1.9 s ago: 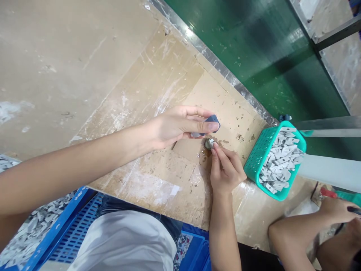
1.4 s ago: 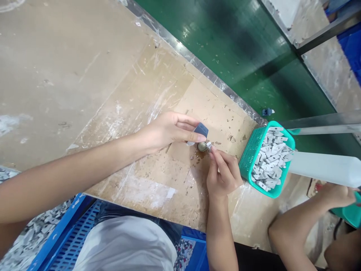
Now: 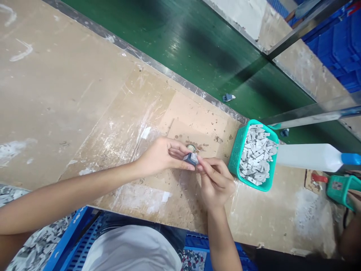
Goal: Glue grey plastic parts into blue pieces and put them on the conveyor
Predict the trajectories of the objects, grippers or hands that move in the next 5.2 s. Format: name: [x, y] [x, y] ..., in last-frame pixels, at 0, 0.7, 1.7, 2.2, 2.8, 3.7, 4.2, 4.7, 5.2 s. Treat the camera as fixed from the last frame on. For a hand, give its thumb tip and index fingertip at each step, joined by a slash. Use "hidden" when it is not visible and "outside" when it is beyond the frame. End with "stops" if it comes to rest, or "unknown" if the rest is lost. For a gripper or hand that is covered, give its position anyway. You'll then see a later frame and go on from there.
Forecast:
blue plastic piece with pale tip: [190, 159] [183, 156] [164, 47] [145, 36] stops
small grey plastic part: [194, 157] [187, 146] [167, 85] [152, 39] stops
blue plastic piece with pale tip: [228, 97] [228, 97] [228, 97] [213, 62] [185, 129] [184, 129] [189, 133] [196, 158] [195, 158]
small grey plastic part: hidden hidden hidden [238, 152] [194, 146] [200, 149] [201, 148] [205, 158] [196, 157]
left hand: [195, 171]/[193, 158] [193, 150]/[192, 152] [179, 44]/[171, 46] [198, 75]/[196, 68] [188, 139]/[184, 121] [186, 136]/[192, 123] [190, 139]/[192, 125] [198, 170]/[203, 153] [197, 168]/[203, 152]
right hand: [199, 166]/[200, 157] [198, 151]/[189, 150] [250, 148]/[245, 142] [279, 163]/[273, 161] [205, 156]/[204, 148] [195, 158]/[194, 149] [200, 156]/[200, 148] [212, 163]/[215, 157] [203, 166]/[205, 159]

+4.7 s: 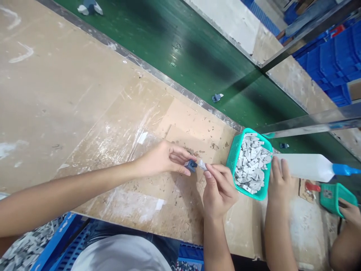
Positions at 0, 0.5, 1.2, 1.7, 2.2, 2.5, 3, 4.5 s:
blue plastic piece with pale tip: [191, 165] [190, 164] [177, 154] [193, 102] [185, 83] stops
small grey plastic part: [201, 164] [192, 163] [182, 149] [186, 120] [191, 87] stops
blue plastic piece with pale tip: [217, 97] [217, 97] [217, 97] [217, 97] [192, 67] [184, 64] [192, 118] [171, 134]
small grey plastic part: hidden hidden hidden hidden hidden hidden [215, 164] [195, 156]
left hand: [193, 177]/[198, 161] [192, 176]/[198, 159] [189, 154]/[191, 153] [210, 108]/[204, 100] [192, 72]/[186, 62] [182, 73]/[179, 63] [190, 124]/[188, 110] [180, 142]/[182, 131]
right hand: [207, 171]/[210, 165] [198, 174]/[199, 166] [199, 153]/[189, 152] [263, 169]/[256, 160] [264, 151]/[265, 151] [257, 149]/[261, 156] [235, 175]/[232, 162] [191, 165]/[190, 156]

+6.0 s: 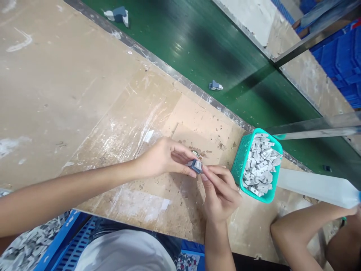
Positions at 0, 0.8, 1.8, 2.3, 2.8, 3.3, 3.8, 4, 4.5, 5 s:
blue plastic piece with pale tip: [195, 166] [196, 165] outside stops
small grey plastic part: [199, 163] [191, 153] outside stops
blue plastic piece with pale tip: [215, 86] [215, 86] [187, 61] [184, 64] [190, 146] [186, 144] [185, 144] [186, 145] [188, 155] [192, 168]
small grey plastic part: hidden hidden hidden [240, 153] [201, 156] [200, 152] [201, 153] [202, 153] [209, 154] [199, 164]
left hand: [198, 179]/[201, 164] [194, 156]/[192, 160] [200, 68]/[195, 53] [194, 75]/[188, 61] [196, 158]/[193, 136] [190, 158]/[193, 136] [190, 155]/[192, 139] [189, 156]/[194, 138] [193, 168]/[192, 153] [196, 184]/[198, 165]
right hand: [203, 174]/[205, 168] [202, 154]/[191, 152] [263, 159]/[260, 156] [274, 167]/[268, 167] [215, 175]/[215, 167] [203, 165]/[204, 157] [198, 163]/[197, 155] [199, 163]/[199, 156] [209, 166]/[213, 158] [206, 175]/[208, 169]

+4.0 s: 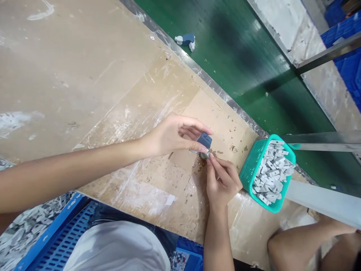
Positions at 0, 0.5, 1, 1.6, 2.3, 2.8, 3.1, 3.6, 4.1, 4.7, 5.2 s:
blue plastic piece with pale tip: [204, 141] [205, 152] [208, 167] [203, 164] [190, 148] [206, 76] [199, 51] [182, 31] stops
small grey plastic part: [208, 154] [215, 156] [204, 164] [195, 159] [184, 136] [185, 106] [185, 84] [186, 38] stops
blue plastic piece with pale tip: [299, 117] [299, 117] [299, 117] [299, 117] [299, 117] [299, 117] [299, 117] [308, 86] hidden [199, 128] [197, 130]
small grey plastic part: hidden hidden hidden hidden hidden hidden hidden [306, 215] [229, 164] [207, 154] [206, 153]
left hand: [207, 153]/[212, 135] [210, 166]/[207, 151] [212, 183]/[214, 164] [209, 178]/[209, 161] [212, 148]/[203, 149] [231, 83]/[219, 75] [219, 53]/[210, 49] [252, 91]/[244, 87] [226, 124]/[219, 113] [207, 135]/[207, 132] [207, 136]/[207, 135]
right hand: [211, 162]/[213, 155] [223, 167]/[230, 159] [220, 175]/[226, 169] [216, 181]/[216, 167] [234, 147]/[209, 160] [292, 184]/[288, 171] [273, 184]/[267, 172] [290, 199]/[285, 190] [232, 173]/[233, 160] [210, 165]/[211, 156] [207, 164]/[207, 156]

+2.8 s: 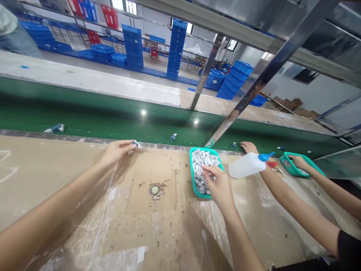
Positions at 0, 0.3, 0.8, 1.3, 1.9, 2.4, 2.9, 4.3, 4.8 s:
blue plastic piece with pale tip: [135, 144] [129, 133] [113, 131] stops
small grey plastic part: [138, 164] [130, 151] [118, 131] stops
blue plastic piece with pale tip: [174, 137] [174, 137] [162, 134] [118, 170] [101, 187] [103, 188] [107, 189] [131, 202] [118, 198]
small grey plastic part: hidden hidden [222, 185] [155, 188] [138, 192] [137, 192] [137, 192] [130, 198] [119, 191]
left hand: [139, 146]/[136, 143] [134, 132]/[131, 132] [165, 136]/[161, 136] [140, 168]/[138, 164] [129, 181]/[132, 179] [130, 181]/[133, 180] [133, 184]/[136, 183] [142, 211]/[147, 204] [133, 196]/[140, 198]
right hand: [203, 172]/[198, 167] [208, 178]/[201, 173] [209, 182]/[205, 179] [167, 191]/[162, 183] [158, 196]/[152, 190] [158, 196]/[149, 191] [157, 196]/[150, 190] [155, 208]/[140, 199] [135, 192]/[126, 195]

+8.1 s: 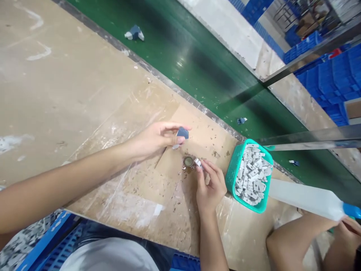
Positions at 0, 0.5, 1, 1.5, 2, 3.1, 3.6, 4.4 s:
blue plastic piece with pale tip: [182, 135] [180, 135] [183, 141] [192, 173] [194, 174] [194, 159] [214, 97] [196, 88]
small grey plastic part: [197, 162] [197, 161] [201, 162] [205, 175] [196, 174] [180, 150] [188, 130] [201, 92]
blue plastic piece with pale tip: [241, 120] [241, 120] [241, 120] [241, 120] [241, 120] [241, 120] [241, 120] [178, 53]
left hand: [188, 141]/[191, 130] [185, 140]/[189, 133] [187, 148]/[188, 142] [195, 184]/[197, 172] [197, 186]/[201, 175] [207, 164]/[206, 162] [220, 103]/[218, 98] [171, 61]/[169, 55]
right hand: [200, 170]/[202, 162] [192, 169]/[192, 162] [195, 169]/[196, 163] [209, 179]/[212, 174] [202, 181]/[203, 176] [222, 169]/[216, 159] [263, 180]/[253, 170] [270, 187]/[261, 181]

